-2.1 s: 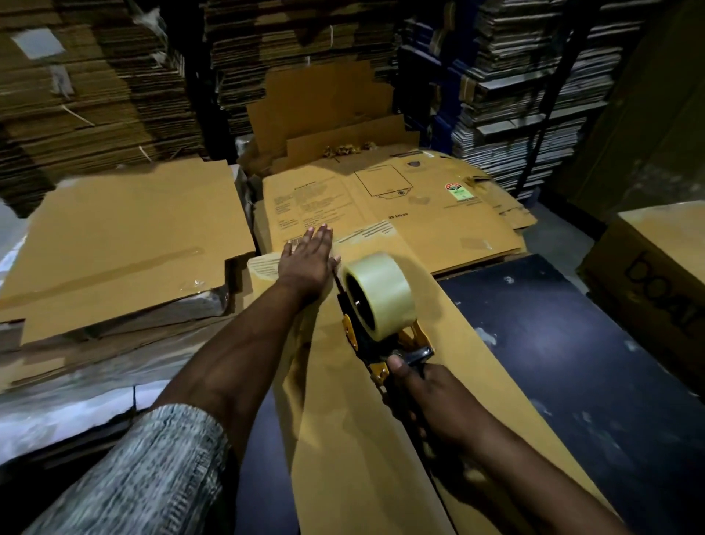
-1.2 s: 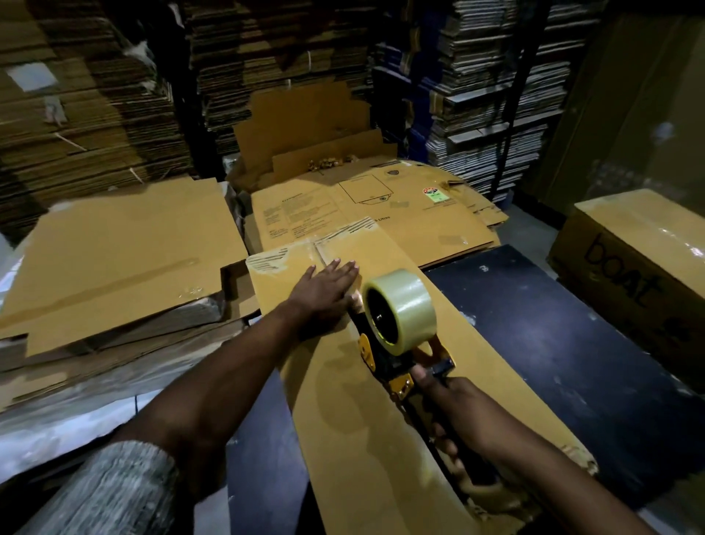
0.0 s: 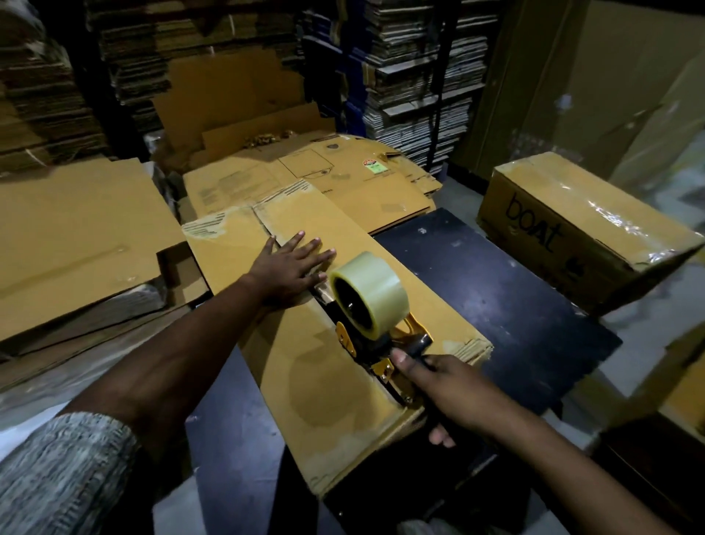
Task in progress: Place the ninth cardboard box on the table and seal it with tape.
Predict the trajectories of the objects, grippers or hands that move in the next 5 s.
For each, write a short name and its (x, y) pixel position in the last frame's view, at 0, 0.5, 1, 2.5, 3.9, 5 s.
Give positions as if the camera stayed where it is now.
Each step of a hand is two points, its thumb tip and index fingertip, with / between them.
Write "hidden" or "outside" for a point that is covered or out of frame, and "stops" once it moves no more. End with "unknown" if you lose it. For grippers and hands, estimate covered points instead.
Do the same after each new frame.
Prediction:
yellow and black tape dispenser with clear tape roll: (372, 325) (329, 269) (368, 318) (392, 289) (417, 350) (415, 326)
long brown cardboard box: (325, 320) (296, 279) (297, 286) (304, 275) (310, 261) (305, 249)
left hand: (324, 274)/(332, 246) (297, 278)/(304, 259) (314, 286)/(315, 253) (344, 341)/(343, 280) (357, 311)/(376, 288) (351, 277)/(336, 267)
right hand: (394, 348)/(399, 379) (344, 285)/(358, 318) (394, 342)/(403, 369) (411, 311)/(428, 352) (440, 386)/(452, 410) (440, 354)/(445, 375)

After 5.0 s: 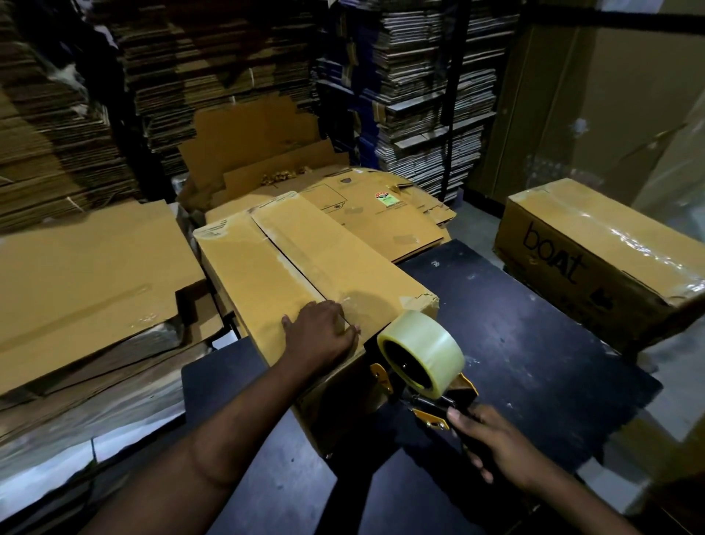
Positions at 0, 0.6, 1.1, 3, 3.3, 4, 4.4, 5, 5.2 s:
yellow and black tape dispenser with clear tape roll: (422, 381) (423, 379) (436, 388) hidden (438, 413) (459, 392) (504, 370) (467, 300) (420, 301)
long brown cardboard box: (311, 296) (314, 296) (312, 296) (309, 303) (309, 302) (309, 302) (311, 304) (320, 315) (323, 330)
left hand: (357, 324)/(343, 312) (360, 327)/(368, 301) (368, 348)/(377, 319) (387, 359)/(403, 341) (390, 368)/(402, 337) (394, 357)/(402, 351) (395, 345)/(399, 294) (359, 381)/(366, 342) (355, 446)/(349, 372)
right hand: (448, 417)/(458, 435) (455, 426)/(455, 440) (458, 442)/(455, 436) unknown

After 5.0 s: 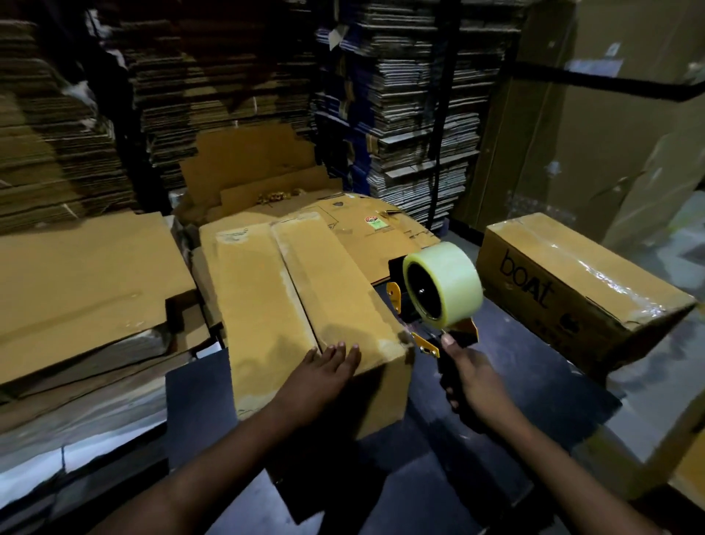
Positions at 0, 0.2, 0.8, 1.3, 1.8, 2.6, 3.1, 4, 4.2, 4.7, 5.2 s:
yellow and black tape dispenser with clear tape roll: (438, 307) (396, 305) (326, 335) (336, 309) (355, 279) (356, 279) (354, 280) (354, 282) stops
long brown cardboard box: (306, 325) (308, 339) (321, 396) (309, 396) stops
left hand: (340, 383)/(348, 347) (333, 439)/(331, 372) (239, 460)/(257, 422) (347, 332)/(347, 344) (388, 286)/(369, 292) (383, 284)/(353, 281) (382, 284)/(352, 283) (386, 283)/(354, 288) (384, 286)/(355, 284) (383, 285)/(349, 285) (384, 282)/(349, 293)
right hand: (443, 335)/(443, 370) (410, 337)/(425, 367) (348, 369)/(379, 377) (364, 332)/(383, 339) (389, 295)/(383, 299) (389, 253)/(394, 256) (386, 261)/(390, 260) (386, 255)/(384, 263) (384, 258)/(383, 260) (382, 288)/(373, 264) (384, 276)/(368, 253)

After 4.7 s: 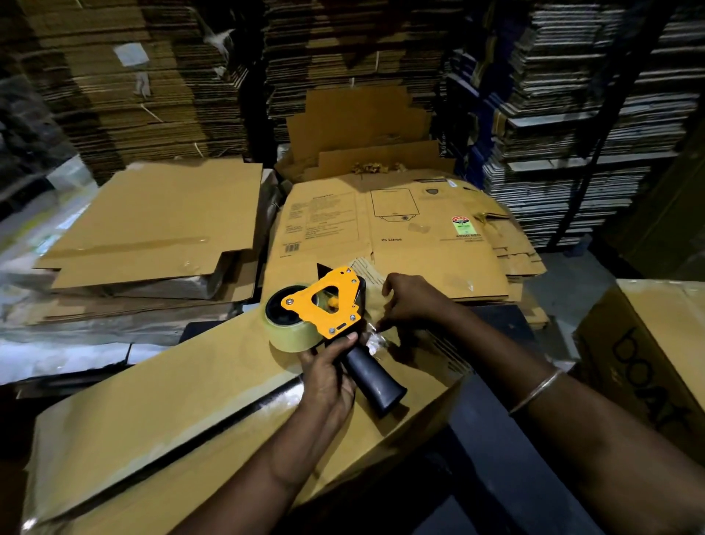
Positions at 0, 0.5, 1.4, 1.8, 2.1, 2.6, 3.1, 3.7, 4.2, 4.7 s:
left hand: (358, 339)/(333, 317) (360, 337)/(333, 325) (361, 343)/(332, 326) (361, 340)/(336, 331) (360, 340)/(337, 328) (360, 343)/(337, 330) (358, 335)/(338, 325) (365, 335)/(348, 320) (366, 335)/(345, 328) (354, 337)/(341, 327)
right hand: (376, 334)/(384, 297) (385, 320)/(376, 283) (374, 332)/(389, 283) (390, 314)/(397, 308) (407, 308)/(408, 318) (378, 319)/(398, 311) (395, 308)/(404, 295) (414, 302)/(411, 291) (408, 310)/(407, 303) (404, 326)/(397, 314)

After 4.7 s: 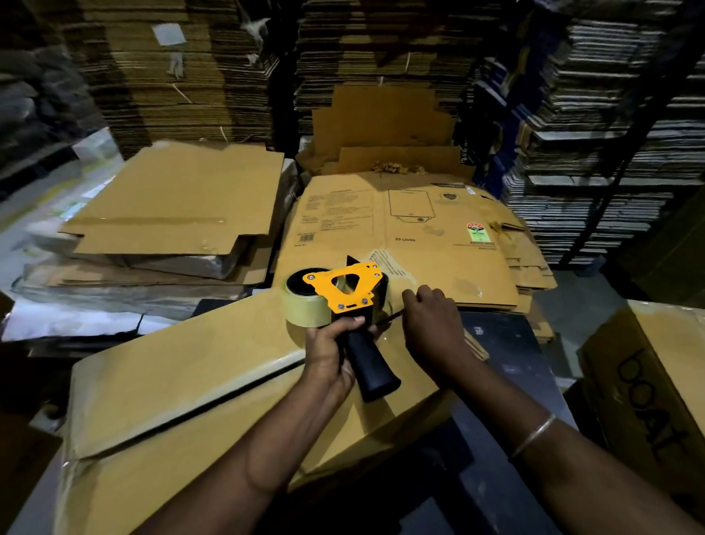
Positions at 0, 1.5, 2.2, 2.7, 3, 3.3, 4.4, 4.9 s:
yellow and black tape dispenser with clear tape roll: (339, 307) (65, 332) (30, 319) (16, 287) (67, 273) (69, 277) (31, 339) (8, 354)
long brown cardboard box: (278, 388) (214, 405) (223, 370) stops
left hand: (366, 324)/(353, 314) (71, 352)/(117, 336) (49, 351)/(35, 316) (33, 355)/(32, 288) (40, 298)/(71, 301) (78, 262)/(118, 308) (100, 301)/(91, 303) (106, 303)/(108, 299)
right hand: (413, 321)/(408, 308) (103, 489)/(134, 466) (2, 388)/(46, 392) (16, 328)/(22, 352) (69, 318)/(73, 364) (74, 323)/(73, 372) (11, 390)/(45, 424) outside

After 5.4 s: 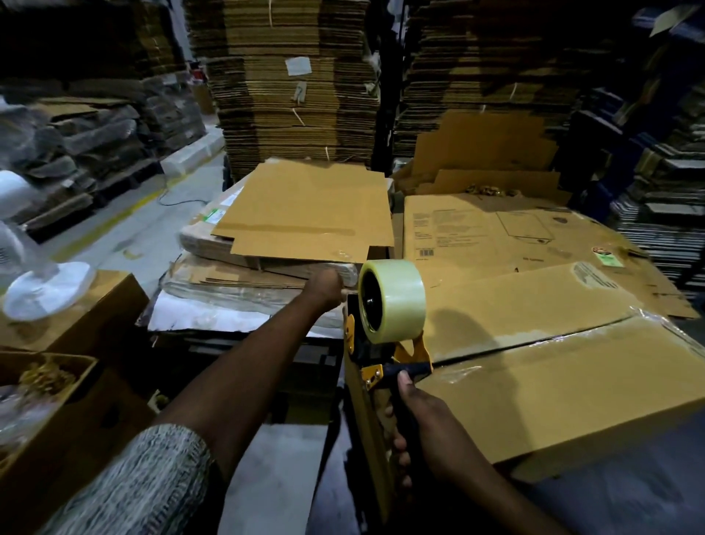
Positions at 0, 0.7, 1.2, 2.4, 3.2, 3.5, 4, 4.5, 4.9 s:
yellow and black tape dispenser with clear tape roll: (388, 331) (387, 338) (419, 305) (473, 311) (520, 405) (523, 409) (533, 394) (520, 369) (520, 369)
long brown cardboard box: (518, 364) (518, 364) (531, 345) (530, 312) (531, 326) (531, 312) stops
left hand: (344, 298)/(337, 299) (347, 307)/(349, 312) (367, 287)/(373, 295) (418, 284)/(409, 267) (416, 279)/(406, 260) (405, 281)/(389, 267) (415, 288)/(401, 273) (418, 284)/(408, 274) (438, 298)/(441, 294)
right hand: (398, 371)/(381, 415) (402, 379)/(383, 422) (434, 335)/(421, 375) (494, 347)/(480, 380) (573, 472)/(568, 509) (564, 467)/(567, 510) (583, 453)/(557, 487) (561, 421)/(537, 461) (554, 420)/(539, 459)

